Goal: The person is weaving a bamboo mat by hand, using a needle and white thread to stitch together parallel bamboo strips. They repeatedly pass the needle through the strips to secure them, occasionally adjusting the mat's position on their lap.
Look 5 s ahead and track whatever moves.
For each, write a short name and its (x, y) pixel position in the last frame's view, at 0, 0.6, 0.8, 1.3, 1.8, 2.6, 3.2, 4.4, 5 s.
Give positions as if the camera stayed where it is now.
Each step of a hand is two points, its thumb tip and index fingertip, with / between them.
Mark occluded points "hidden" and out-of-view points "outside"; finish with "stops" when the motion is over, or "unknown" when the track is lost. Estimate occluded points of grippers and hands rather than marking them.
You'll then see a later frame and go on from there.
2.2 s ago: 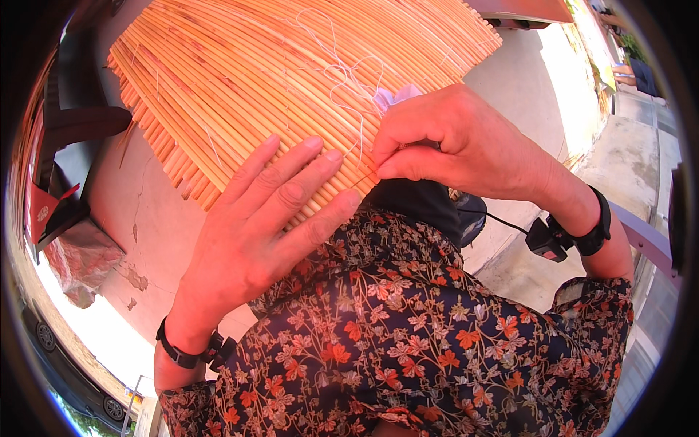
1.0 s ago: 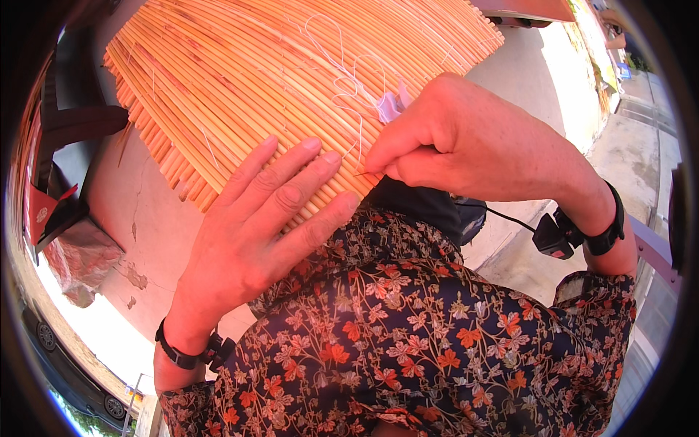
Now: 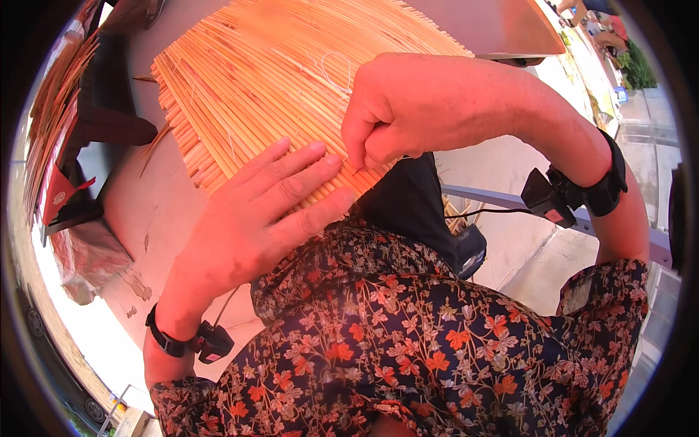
bamboo strip mat: (295, 87) outside hidden outside outside outside outside outside outside
right hand: (379, 149)/(373, 155) outside/(154, 381) unknown

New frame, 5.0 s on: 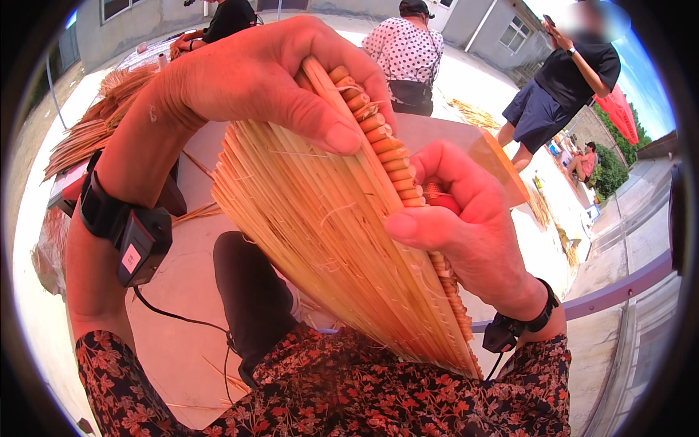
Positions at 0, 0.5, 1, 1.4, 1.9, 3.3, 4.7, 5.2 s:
bamboo strip mat: (341, 229) (350, 230) (472, 266) (474, 225) (510, 183) (403, 218) (393, 203) (386, 203)
white thread: hidden hidden (488, 217) (470, 222) (455, 227) (391, 225) (364, 222) (375, 225)
left hand: (358, 171)/(376, 136) (363, 169)/(380, 132) (327, 137)/(348, 101) (363, 24)/outside (465, 325)/(498, 281) (389, 263)/(398, 250) (380, 244)/(380, 223) (374, 249)/(378, 229)
right hand: (391, 225)/(403, 182) (396, 218)/(391, 145) (500, 278)/(489, 127) (492, 234)/(485, 199) (506, 218)/(509, 209) (401, 264)/(399, 256) (389, 275)/(391, 273) (441, 226)/(438, 227)

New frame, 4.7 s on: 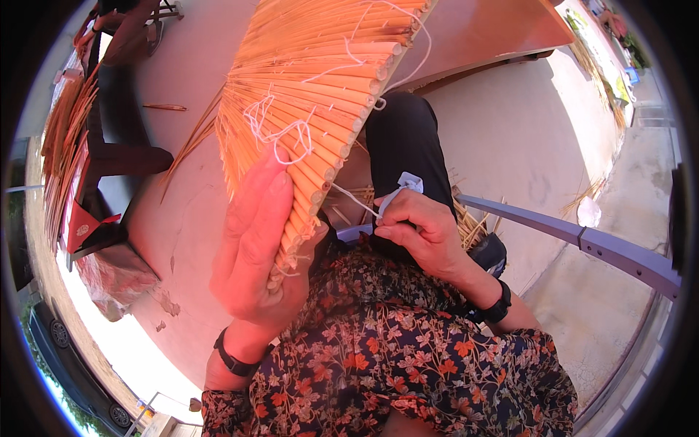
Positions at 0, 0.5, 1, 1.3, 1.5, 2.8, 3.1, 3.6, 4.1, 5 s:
bamboo strip mat: (311, 93) (302, 96) (287, 115) (282, 116) (278, 114) (280, 112) (282, 116) (289, 116) (176, 33) (152, 26)
sewing needle: hidden hidden hidden hidden hidden hidden hidden hidden (480, 112) (96, 94)
white thread: (295, 142) (304, 155) (297, 174) (292, 177) (282, 177) (325, 156) (339, 168) (394, 180) (327, 125) (100, 80)
left hand: (318, 221)/(292, 175) (321, 218)/(302, 180) (306, 228)/(309, 201) (306, 228)/(307, 200) (318, 228)/(296, 195) (310, 215)/(309, 186) (314, 220)/(317, 188) (324, 217)/(330, 188) (154, 182)/(112, 130) (69, 161)/(73, 125)
right hand: (382, 232)/(385, 227) (473, 108)/(470, 116) (490, 116)/(474, 139) (487, 146)/(468, 170) (476, 199)/(454, 200) (365, 162)/(359, 172) (422, 120)/(420, 128) (427, 125)/(425, 133) (478, 119)/(472, 122) (131, 119)/(109, 86)

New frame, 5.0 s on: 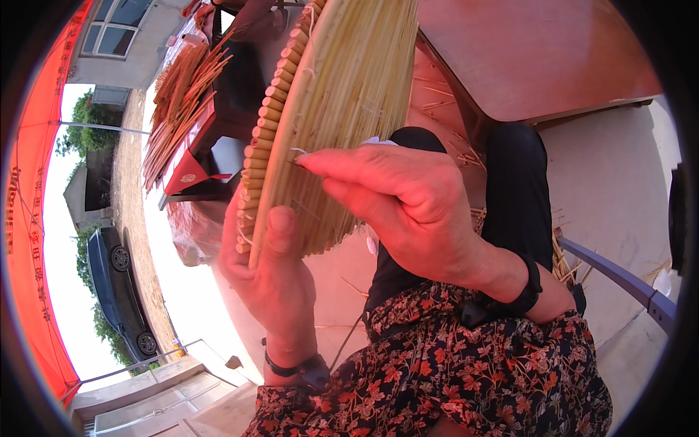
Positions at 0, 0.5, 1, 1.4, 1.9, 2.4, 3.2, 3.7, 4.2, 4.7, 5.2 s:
bamboo strip mat: (333, 104) (327, 115) (334, 116) (411, 136) (425, 156) (416, 164) (421, 166) (421, 166) (408, 177) (415, 177) (420, 174)
sewing needle: (297, 162) (290, 171) (302, 176) (418, 219) hidden hidden hidden hidden hidden hidden hidden
white thread: (299, 151) (293, 164) (305, 167) (411, 254) hidden hidden hidden hidden hidden hidden hidden
left hand: (280, 210)/(254, 160) (271, 230)/(250, 176) (287, 233)/(260, 181) (404, 254)/(381, 204) (427, 241)/(425, 205) (422, 244)/(420, 213) (427, 248)/(422, 215) (425, 249)/(424, 218) (418, 263)/(419, 238) (422, 266)/(431, 245) (426, 264)/(429, 241)
right hand: (332, 189)/(312, 161) (332, 194)/(304, 167) (346, 198)/(318, 176) (433, 227)/(418, 210) (466, 226)/(452, 220) (450, 235)/(447, 233) (453, 233)/(447, 234) (453, 232)/(451, 237) (449, 244)/(444, 248) stops

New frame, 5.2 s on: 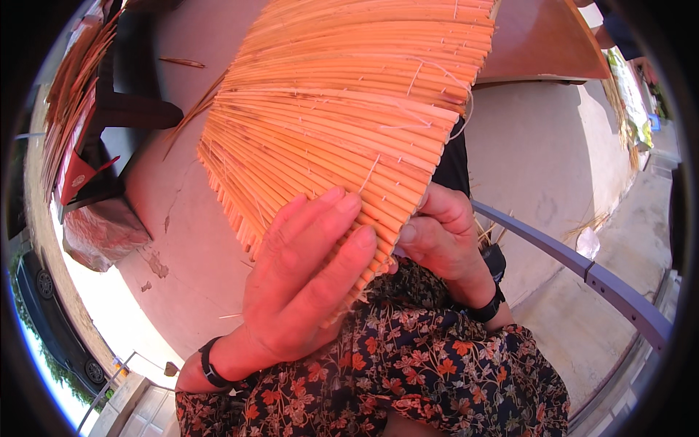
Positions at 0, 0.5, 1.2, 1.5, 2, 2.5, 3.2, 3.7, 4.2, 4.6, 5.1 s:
bamboo strip mat: (339, 111) (366, 110) (192, 69) (242, 65) (189, 76) (180, 84) (205, 79) (204, 81) (210, 76) (292, 120) (292, 59)
sewing needle: hidden hidden (355, 223) (216, 127) (153, 137) (148, 136) (184, 132) (188, 134) (198, 135) (353, 194) (327, 161)
white thread: hidden hidden (237, 192) (187, 117) (146, 165) (143, 169) (177, 161) (181, 164) (290, 203) (358, 227) hidden
left hand: (357, 259)/(363, 224) (363, 265)/(374, 224) (93, 197)/(99, 139) (128, 177)/(135, 122) (101, 191)/(112, 141) (98, 203)/(106, 151) (128, 205)/(129, 148) (128, 209)/(131, 148) (157, 213)/(143, 150) (335, 254)/(310, 187) (337, 233)/(280, 162)
right hand: (396, 224)/(383, 225) (410, 229)/(400, 237) (398, 228)/(364, 208) (268, 161)/(233, 124) (188, 148)/(155, 124) (180, 146)/(147, 127) (226, 148)/(185, 133) (223, 150)/(187, 133) (239, 153)/(201, 135) (367, 197)/(339, 186) (357, 167)/(323, 157)

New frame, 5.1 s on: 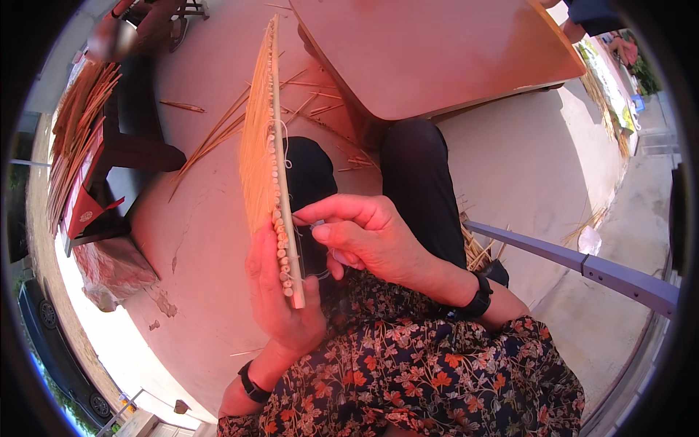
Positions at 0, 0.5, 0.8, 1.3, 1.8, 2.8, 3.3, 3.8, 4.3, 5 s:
bamboo strip mat: (268, 153) (425, 131) (512, 171) (513, 184) (523, 183) (548, 187) (510, 192) (501, 183) stops
left hand: (314, 276)/(270, 230) (445, 289)/(465, 260) (508, 268)/(524, 251) (511, 268)/(523, 253) (522, 266)/(532, 250) (539, 272)/(553, 257) (508, 266)/(518, 251) (506, 260)/(514, 243) stops
right hand: (324, 228)/(300, 222) (477, 260)/(470, 249) (524, 250)/(523, 246) (527, 254)/(525, 248) (535, 253)/(529, 245) (549, 252)/(548, 253) (522, 248)/(519, 248) (519, 240)/(516, 242) (516, 243)/(511, 245) (516, 242)/(511, 245)

